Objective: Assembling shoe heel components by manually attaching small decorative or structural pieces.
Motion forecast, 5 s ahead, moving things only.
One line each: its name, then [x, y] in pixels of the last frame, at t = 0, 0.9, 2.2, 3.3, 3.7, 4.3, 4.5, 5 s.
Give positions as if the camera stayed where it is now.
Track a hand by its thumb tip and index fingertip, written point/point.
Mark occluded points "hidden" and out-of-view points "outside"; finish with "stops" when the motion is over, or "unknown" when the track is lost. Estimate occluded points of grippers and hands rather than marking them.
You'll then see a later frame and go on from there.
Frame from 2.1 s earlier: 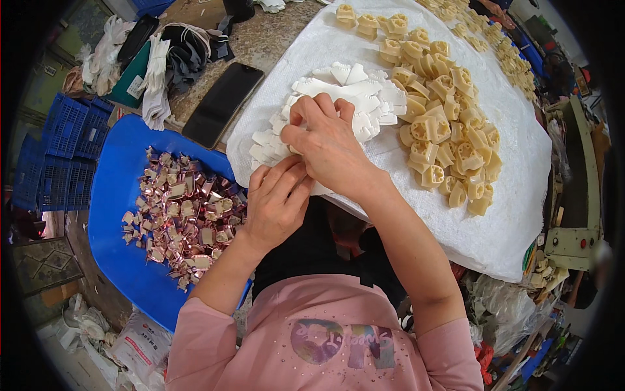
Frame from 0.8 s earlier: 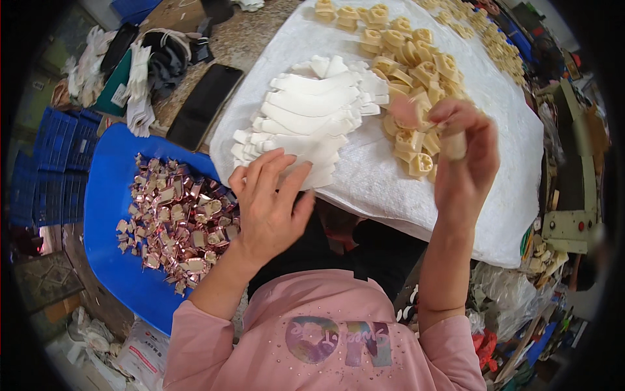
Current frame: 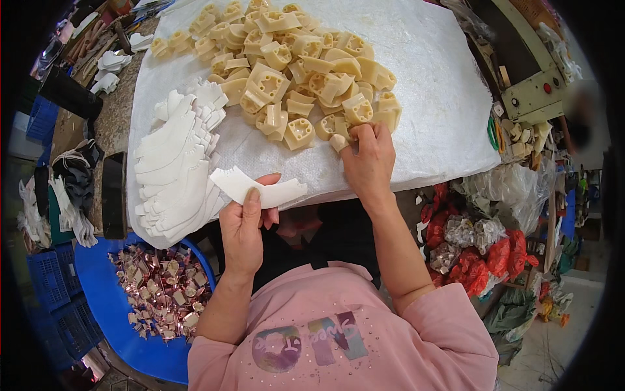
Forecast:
curved metallic pink strip with white backing: [258, 191] [262, 190] [255, 207] [279, 204] [286, 213] [265, 189] [286, 200] [289, 206]
beige plastic shoe heel: [361, 133] [347, 159] [283, 209] [286, 205] [294, 216] [252, 211] [270, 224] [295, 216]
left hand: [251, 189]/[272, 179] [246, 190]/[267, 172] [255, 211]/[278, 185] [272, 220]/[273, 197] [292, 215]/[283, 213] [261, 224]/[251, 224] [278, 231]/[267, 234] [293, 227]/[291, 226]
right hand: [345, 146]/[354, 133] [361, 173]/[361, 150] [296, 206]/[290, 195] [307, 211]/[298, 208] [302, 226]/[298, 219] [287, 237]/[290, 215] [310, 214]/[303, 205] [314, 210]/[298, 206]

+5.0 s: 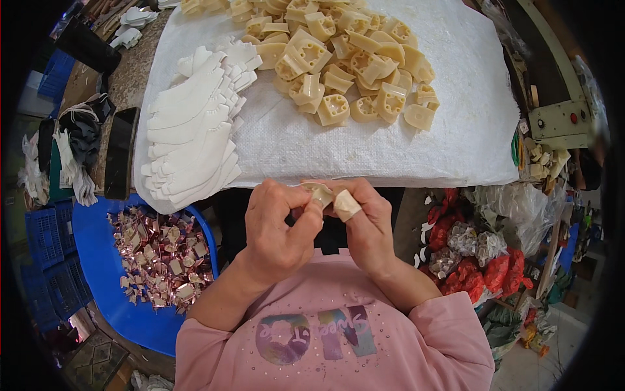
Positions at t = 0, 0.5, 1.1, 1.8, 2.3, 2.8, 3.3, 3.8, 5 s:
curved metallic pink strip with white backing: [314, 185] [322, 208] [328, 187] [333, 201] [307, 196] [316, 205] [309, 195] [304, 189] [303, 194]
beige plastic shoe heel: [320, 196] [325, 216] [320, 196] [324, 206] [320, 201] [323, 216] [311, 204] [305, 200] [309, 205]
left hand: [315, 207]/[315, 206] [316, 218]/[307, 223] [314, 194]/[303, 182] [322, 201]/[312, 193] [304, 206]/[316, 163] [295, 208]/[310, 154] [290, 194]/[298, 161] [286, 191]/[299, 155] [306, 198]/[312, 160]
right hand: [341, 193]/[323, 186] [328, 211]/[314, 180] [335, 190]/[322, 168] [335, 198]/[337, 187] [320, 212]/[320, 163] [318, 177]/[303, 180] [309, 208]/[290, 185] [319, 199]/[296, 174] [313, 193]/[306, 177]

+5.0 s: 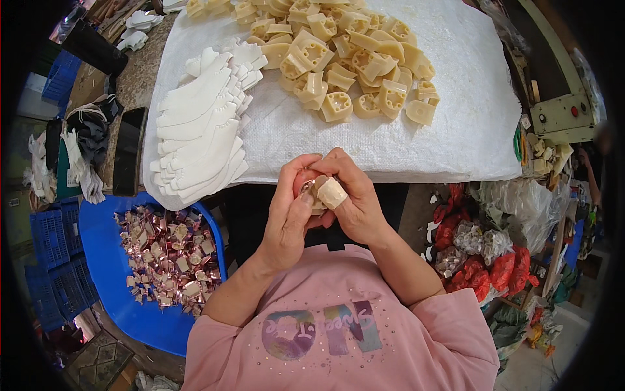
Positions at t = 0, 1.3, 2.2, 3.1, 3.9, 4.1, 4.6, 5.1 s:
curved metallic pink strip with white backing: [308, 187] [317, 183] [320, 171] [303, 174] hidden hidden hidden hidden
beige plastic shoe heel: [313, 197] [318, 197] [315, 187] [295, 189] [124, 258] hidden hidden hidden
curved metallic pink strip with white backing: hidden hidden hidden hidden [212, 167] [212, 167] [197, 178] [190, 180]
left hand: [310, 190]/[316, 155] [317, 206]/[312, 171] [335, 187]/[309, 169] [310, 186]/[283, 163] [126, 256]/[107, 253] [145, 225]/[128, 214] [208, 193]/[183, 167] [207, 192]/[182, 167]
right hand: [318, 186]/[310, 171] [327, 167]/[322, 176] [339, 166]/[317, 163] [322, 173]/[303, 162] [256, 132]/[237, 116] [246, 154]/[217, 143] [210, 172]/[196, 171] [204, 181]/[191, 178]

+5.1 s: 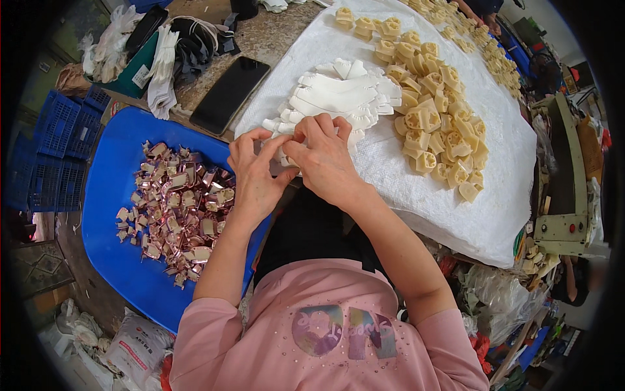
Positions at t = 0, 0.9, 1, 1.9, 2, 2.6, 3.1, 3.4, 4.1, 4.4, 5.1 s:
curved metallic pink strip with white backing: [285, 154] [442, 170] [455, 176] [373, 178] [390, 188] [414, 206] [390, 177] [398, 184] [393, 190] [392, 189] [396, 199]
beige plastic shoe heel: hidden hidden hidden hidden hidden [446, 183] [438, 209] [422, 206] [410, 203] [405, 197] [404, 202]
beige plastic shoe heel: [425, 162] [425, 162] [425, 162] [417, 166] [417, 172] stops
left hand: [291, 173]/[289, 139] [281, 177]/[293, 147] [284, 178]/[295, 146] [370, 172]/[381, 175] [392, 185]/[397, 183] [415, 199]/[416, 194] [387, 174]/[396, 172] [395, 188]/[408, 183] [394, 195]/[400, 184] [390, 185]/[392, 182] [390, 205]/[396, 190]
right hand: [301, 162]/[292, 153] [468, 164]/[470, 164] [466, 169]/[469, 167] [419, 181]/[422, 169] [418, 187]/[422, 175] [438, 194]/[453, 182] [432, 215]/[446, 202] [421, 209]/[440, 201] [406, 208]/[425, 198] [407, 212]/[413, 202] [406, 213]/[411, 205]

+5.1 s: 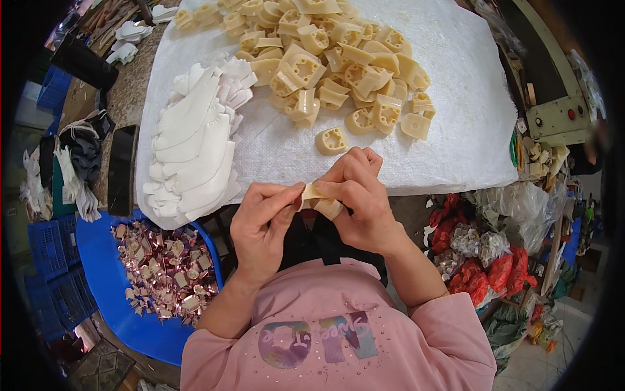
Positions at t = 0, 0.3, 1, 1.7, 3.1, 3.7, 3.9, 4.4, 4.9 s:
curved metallic pink strip with white backing: [306, 193] [310, 208] [302, 172] [323, 198] [314, 189] [323, 203] [311, 194] [303, 199] [299, 194]
beige plastic shoe heel: [312, 195] [319, 208] [283, 193] [325, 209] [313, 201] [311, 201] [320, 204] [311, 209] [319, 228]
left hand: [295, 208]/[295, 185] [316, 212]/[307, 200] [289, 208]/[280, 206] [312, 223]/[310, 224] [309, 205]/[305, 196] [312, 212]/[303, 202] [318, 225]/[315, 214] [302, 206]/[306, 167] [305, 225]/[310, 172]
right hand: [327, 202]/[320, 197] [331, 217]/[321, 211] [323, 220]/[328, 203] [349, 209]/[329, 201] [319, 200]/[319, 187] [332, 214]/[328, 189] [325, 212]/[315, 174] [309, 220]/[309, 186] [308, 211]/[300, 209]

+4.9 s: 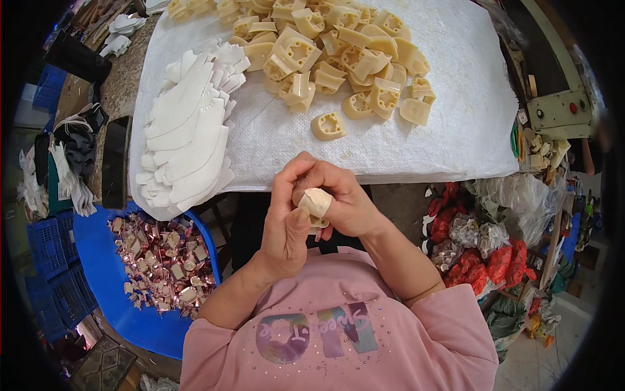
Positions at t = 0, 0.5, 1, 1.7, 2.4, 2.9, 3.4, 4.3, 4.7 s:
curved metallic pink strip with white backing: [293, 180] [288, 174] [282, 169] [308, 178] [310, 178] [298, 172] [182, 212] hidden hidden
beige plastic shoe heel: [314, 215] [309, 199] [288, 184] [311, 194] [309, 196] [297, 190] [179, 221] hidden hidden
curved metallic pink strip with white backing: hidden hidden hidden hidden hidden [195, 182] [195, 182] [175, 176] [188, 162]
left hand: [298, 213]/[305, 157] [292, 186]/[286, 148] [223, 188]/[277, 131] [314, 203]/[306, 168] [325, 195]/[301, 174] [306, 186]/[279, 170] [189, 218]/[160, 209] [195, 182]/[156, 166] [195, 184]/[174, 171]
right hand: [303, 198]/[295, 196] [305, 202]/[284, 173] [320, 176]/[308, 148] [321, 156]/[316, 173] [321, 171]/[305, 172] [306, 173]/[294, 164] [275, 153]/[262, 131] [197, 162]/[190, 156] [224, 139]/[216, 127]

